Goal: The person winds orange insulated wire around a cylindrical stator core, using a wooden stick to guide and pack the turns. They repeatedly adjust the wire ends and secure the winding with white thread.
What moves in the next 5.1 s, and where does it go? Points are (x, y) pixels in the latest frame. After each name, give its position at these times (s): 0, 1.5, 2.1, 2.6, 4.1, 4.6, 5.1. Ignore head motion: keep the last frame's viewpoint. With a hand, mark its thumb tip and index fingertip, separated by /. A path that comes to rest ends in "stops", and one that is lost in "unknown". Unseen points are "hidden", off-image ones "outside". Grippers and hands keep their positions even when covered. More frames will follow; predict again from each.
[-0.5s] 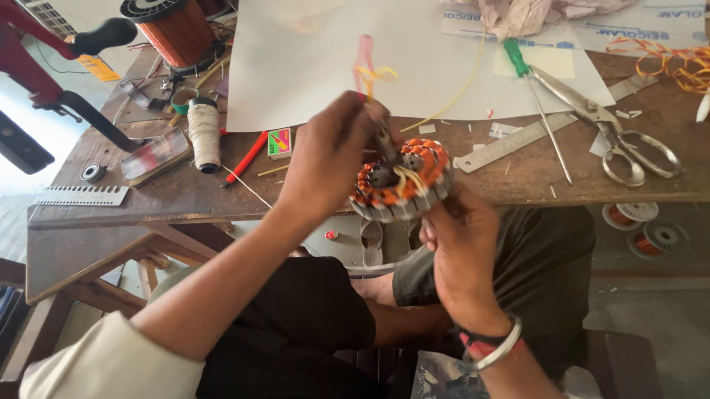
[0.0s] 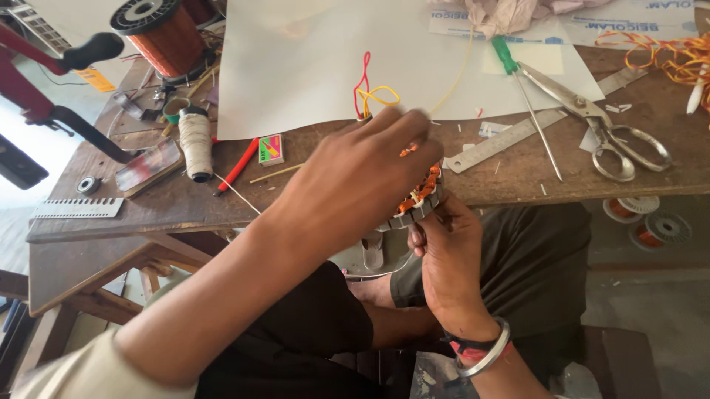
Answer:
stator core with orange windings: (408, 191) (405, 183) (405, 179) (353, 142) (346, 138) (342, 136) (340, 140)
white thread strand: (390, 270) (389, 262) (386, 259) (372, 233) (373, 205) (367, 198) (367, 200)
small thin wooden stick: hidden hidden hidden hidden (367, 122) (358, 117) (348, 112)
left hand: (407, 167)/(408, 157) (380, 187)/(395, 166) (386, 184)/(391, 171) (322, 137)/(339, 135) (313, 151)/(325, 130) (308, 147)/(323, 129) (352, 147)/(355, 110)
right hand: (416, 202)/(413, 198) (425, 201)/(416, 192) (420, 192)/(411, 189) (368, 134)/(366, 135) (385, 119)/(383, 119) (397, 103)/(403, 93) (369, 114)/(385, 76)

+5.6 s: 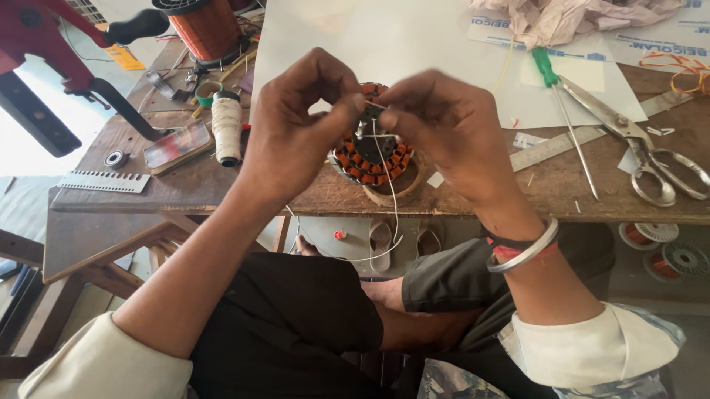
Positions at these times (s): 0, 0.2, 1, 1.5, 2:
stator core with orange windings: (372, 137) (372, 137) (379, 138) (406, 157) (423, 176)
white thread strand: (394, 202) (394, 202) (395, 198) (394, 219) (394, 236)
small thin wooden stick: (375, 104) (374, 99) (349, 107) hidden hidden
left hand: (361, 104)/(354, 101) (356, 96)/(350, 96) (379, 107)/(366, 103) (389, 113)/(402, 101) (416, 136)/(413, 136)
right hand: (388, 116)/(388, 99) (390, 107)/(393, 98) (398, 130)/(402, 121) (433, 162)/(430, 149) (449, 187)/(438, 187)

